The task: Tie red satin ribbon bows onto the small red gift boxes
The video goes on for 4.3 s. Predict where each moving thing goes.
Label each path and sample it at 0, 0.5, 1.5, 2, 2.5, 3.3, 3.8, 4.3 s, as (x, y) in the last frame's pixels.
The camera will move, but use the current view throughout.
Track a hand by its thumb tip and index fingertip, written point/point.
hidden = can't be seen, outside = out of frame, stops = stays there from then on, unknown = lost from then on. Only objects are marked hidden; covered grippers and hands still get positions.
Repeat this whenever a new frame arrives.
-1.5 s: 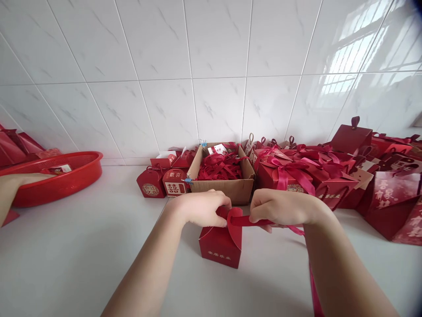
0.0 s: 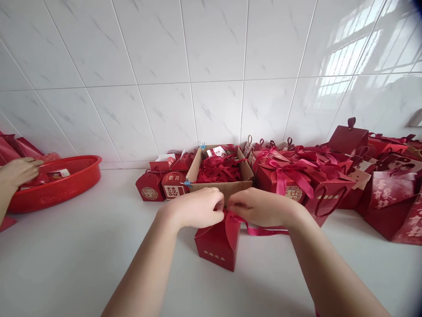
red satin ribbon: (264, 232) (261, 236) (260, 245) (275, 194) (265, 211) (251, 235) stops
left hand: (218, 216)/(215, 218) (222, 199)/(216, 206) (213, 232)/(215, 218) (219, 236)/(218, 214) (202, 210)/(201, 211) (200, 218)/(200, 211) (205, 214)/(204, 214) (204, 210)/(205, 213)
right hand: (236, 209)/(244, 220) (232, 205)/(237, 215) (237, 171)/(240, 180) (386, 113)/(369, 127) unknown

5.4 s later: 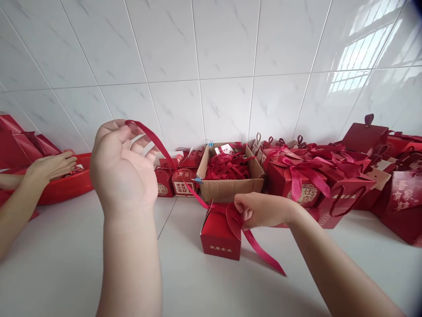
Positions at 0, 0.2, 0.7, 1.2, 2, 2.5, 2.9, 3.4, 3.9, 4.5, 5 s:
small red gift box: (222, 232) (223, 234) (223, 234) (223, 234) (236, 241) (245, 239) stops
red satin ribbon: (200, 199) (200, 200) (213, 208) (215, 208) (231, 216) (241, 216) (241, 216) (241, 215) (261, 167) (259, 169) (253, 169)
left hand: (132, 134)/(128, 130) (127, 134)/(127, 136) (161, 135)/(159, 143) (190, 137)/(186, 126) (216, 148)/(216, 123) (214, 149)/(212, 122) (223, 153)/(217, 125) (226, 153)/(220, 157) (258, 165)/(244, 147) (248, 166)/(251, 164) (252, 173)/(256, 170)
right hand: (249, 228)/(247, 215) (256, 217)/(253, 209) (250, 176)/(253, 176) (269, 169)/(260, 165) (275, 149)/(274, 164) (290, 142)/(286, 156) (293, 141)/(287, 154) (282, 147)/(276, 150) (267, 160)/(254, 160) (262, 163)/(251, 159) (263, 165)/(253, 169)

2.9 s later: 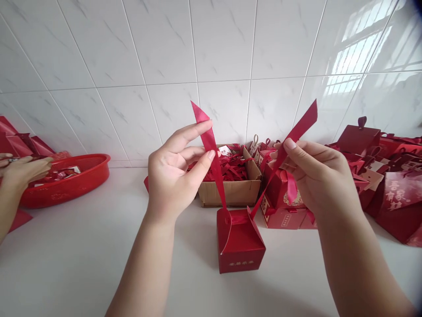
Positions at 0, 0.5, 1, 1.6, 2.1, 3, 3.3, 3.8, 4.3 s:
red satin ribbon: (237, 217) (237, 216) (256, 168) (254, 171) (249, 170) (239, 179) (237, 173) (235, 177) (235, 195)
left hand: (219, 155)/(213, 127) (222, 155)/(216, 159) (253, 167)/(240, 149) (244, 168)/(246, 166) (248, 174)/(252, 171) (232, 169)/(228, 169) (233, 164)/(231, 163) (214, 159)/(210, 157) (186, 179)/(187, 178)
right hand: (287, 143)/(282, 156) (277, 149)/(271, 152) (263, 161)/(250, 162) (257, 165)/(247, 160) (259, 166)/(249, 171) (257, 176)/(247, 181) (254, 175)/(239, 173) (271, 165)/(276, 175) (292, 188)/(287, 189)

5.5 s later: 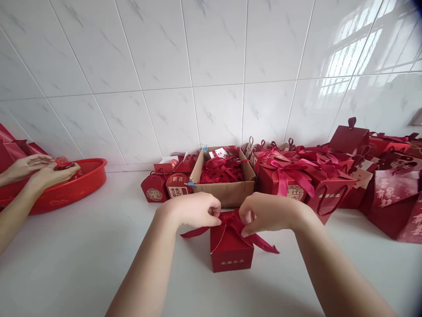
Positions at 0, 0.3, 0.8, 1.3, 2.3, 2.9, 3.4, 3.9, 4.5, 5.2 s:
small red gift box: (231, 244) (232, 244) (231, 243) (231, 242) (230, 243) (230, 243) (230, 243) (230, 243) (230, 243) (239, 249)
red satin ribbon: (231, 219) (231, 219) (230, 229) (230, 228) (234, 212) (235, 210) (233, 217) (228, 219) (233, 217) (236, 218)
left hand: (220, 222)/(212, 225) (217, 226)/(212, 227) (208, 233)/(207, 233) (205, 231)/(204, 230) (235, 209)/(218, 220) (229, 202)/(209, 211) (229, 205)/(225, 213) (216, 227)/(212, 220) (218, 226)/(214, 224) (238, 203)/(244, 211)
right hand: (246, 236)/(256, 231) (255, 229)/(255, 227) (268, 237)/(264, 235) (269, 234)/(267, 232) (236, 205)/(236, 197) (239, 214)/(240, 216) (235, 216)/(233, 217) (236, 215)/(232, 222) (240, 213)/(239, 226) (240, 220)/(236, 226)

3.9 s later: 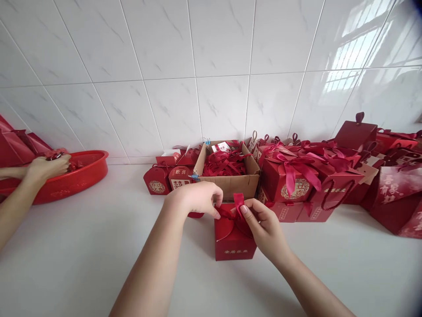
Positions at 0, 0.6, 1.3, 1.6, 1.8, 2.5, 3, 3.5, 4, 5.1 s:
small red gift box: (235, 234) (235, 234) (244, 239) (244, 240) (244, 240) (244, 240) (244, 240) (244, 240) (241, 239) (238, 242)
red satin ribbon: (233, 210) (238, 208) (241, 209) (239, 206) (239, 206) (240, 208) (241, 213) (244, 222) (243, 219) (237, 217)
left hand: (220, 218)/(216, 211) (223, 217)/(219, 215) (245, 194)/(250, 202) (246, 183)/(247, 182) (242, 177)/(232, 188) (242, 210)/(237, 211) (237, 211)/(236, 212) (236, 211)/(239, 215) (241, 216)/(239, 217) (233, 222)/(231, 224)
right hand: (242, 206)/(237, 214) (245, 205)/(244, 218) (245, 212)/(241, 217) (242, 211)/(240, 218) (243, 208)/(241, 218) (244, 210)/(248, 209) (245, 215)/(238, 213) (244, 213)/(243, 228) (242, 210)/(243, 226) (237, 216)/(237, 226)

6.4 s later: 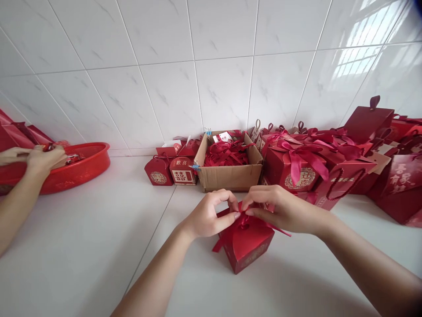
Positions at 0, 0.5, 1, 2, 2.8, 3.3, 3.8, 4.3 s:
red satin ribbon: (242, 217) (233, 226) (233, 226) (241, 222) (248, 223) (248, 222) (251, 223) (254, 222)
left hand: (236, 214)/(236, 214) (234, 206)/(233, 210) (242, 212)/(235, 222) (245, 218)/(228, 217) (251, 217)/(222, 213) (251, 212)/(221, 214) (252, 229)/(221, 216) (255, 220)/(222, 215)
right hand: (251, 211)/(240, 216) (257, 225)/(235, 230) (259, 223)/(235, 229) (255, 208)/(265, 218) (262, 203)/(265, 203) (265, 201)/(267, 203) (268, 198)/(270, 200) (272, 198)/(270, 199)

